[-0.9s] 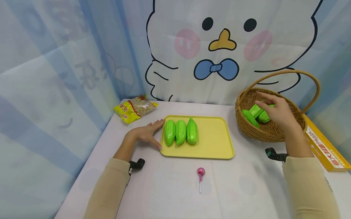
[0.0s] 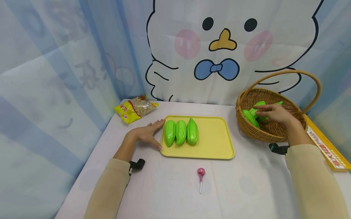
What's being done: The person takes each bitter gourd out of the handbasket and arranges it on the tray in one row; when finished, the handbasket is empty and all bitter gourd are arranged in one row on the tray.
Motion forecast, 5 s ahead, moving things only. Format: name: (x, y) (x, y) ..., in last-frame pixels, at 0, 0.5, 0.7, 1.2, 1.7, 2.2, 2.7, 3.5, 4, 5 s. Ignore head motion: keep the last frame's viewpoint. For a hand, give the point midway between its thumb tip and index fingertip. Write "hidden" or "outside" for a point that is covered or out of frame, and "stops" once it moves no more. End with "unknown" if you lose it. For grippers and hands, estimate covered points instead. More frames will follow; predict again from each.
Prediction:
right hand: (255, 110) (252, 116) (251, 116) (250, 115) (249, 116) (250, 117) (248, 116) (252, 112) (255, 106) (254, 105)

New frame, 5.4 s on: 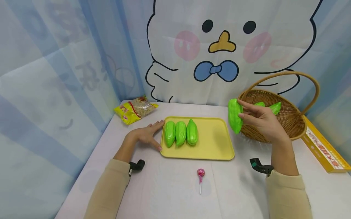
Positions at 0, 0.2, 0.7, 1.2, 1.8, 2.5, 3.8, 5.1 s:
green bitter gourd: (235, 116) (229, 117) (214, 123) (209, 127) (207, 131) (202, 133) stops
right hand: (239, 109) (232, 110) (215, 116) (210, 120) (207, 124) (204, 126) (207, 122) (240, 106)

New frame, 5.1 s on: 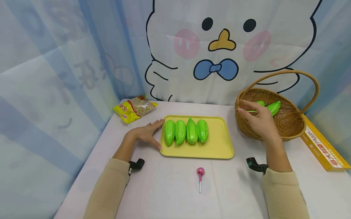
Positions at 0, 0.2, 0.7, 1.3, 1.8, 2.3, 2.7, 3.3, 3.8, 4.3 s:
green bitter gourd: (273, 109) (273, 109) (273, 109) (273, 109) (267, 112) (267, 112) (266, 113) (268, 118) (268, 113) (268, 106)
right hand: (240, 105) (248, 103) (262, 99) (268, 102) (269, 104) (268, 106) (266, 109) (264, 114) (265, 108) (264, 100)

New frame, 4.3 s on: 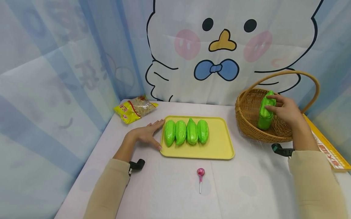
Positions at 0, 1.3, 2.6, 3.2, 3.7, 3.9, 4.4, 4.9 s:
green bitter gourd: (268, 106) (251, 112) (228, 118) (221, 123) (217, 128) (216, 130) stops
right hand: (265, 100) (252, 109) (227, 115) (220, 120) (215, 124) (214, 125) stops

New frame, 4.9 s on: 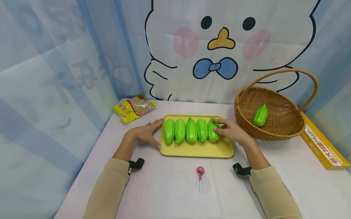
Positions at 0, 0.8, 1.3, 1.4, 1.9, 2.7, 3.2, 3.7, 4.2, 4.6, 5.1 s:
right hand: (213, 125) (211, 125) (213, 123) (213, 121) (221, 113) (246, 104) (255, 99) (257, 102) (260, 104) (260, 108) (259, 112)

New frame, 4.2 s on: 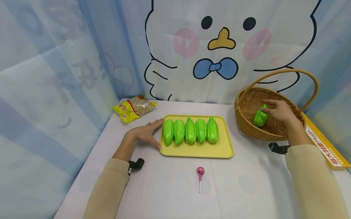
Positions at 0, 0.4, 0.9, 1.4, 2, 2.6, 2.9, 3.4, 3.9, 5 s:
green bitter gourd: (261, 116) (261, 117) (260, 117) (260, 117) (261, 112) (259, 106) (258, 107) (251, 109) (233, 115) (224, 124)
right hand: (261, 104) (261, 108) (259, 113) (258, 114) (259, 109) (258, 103) (258, 105) (251, 108) (233, 115) (222, 122)

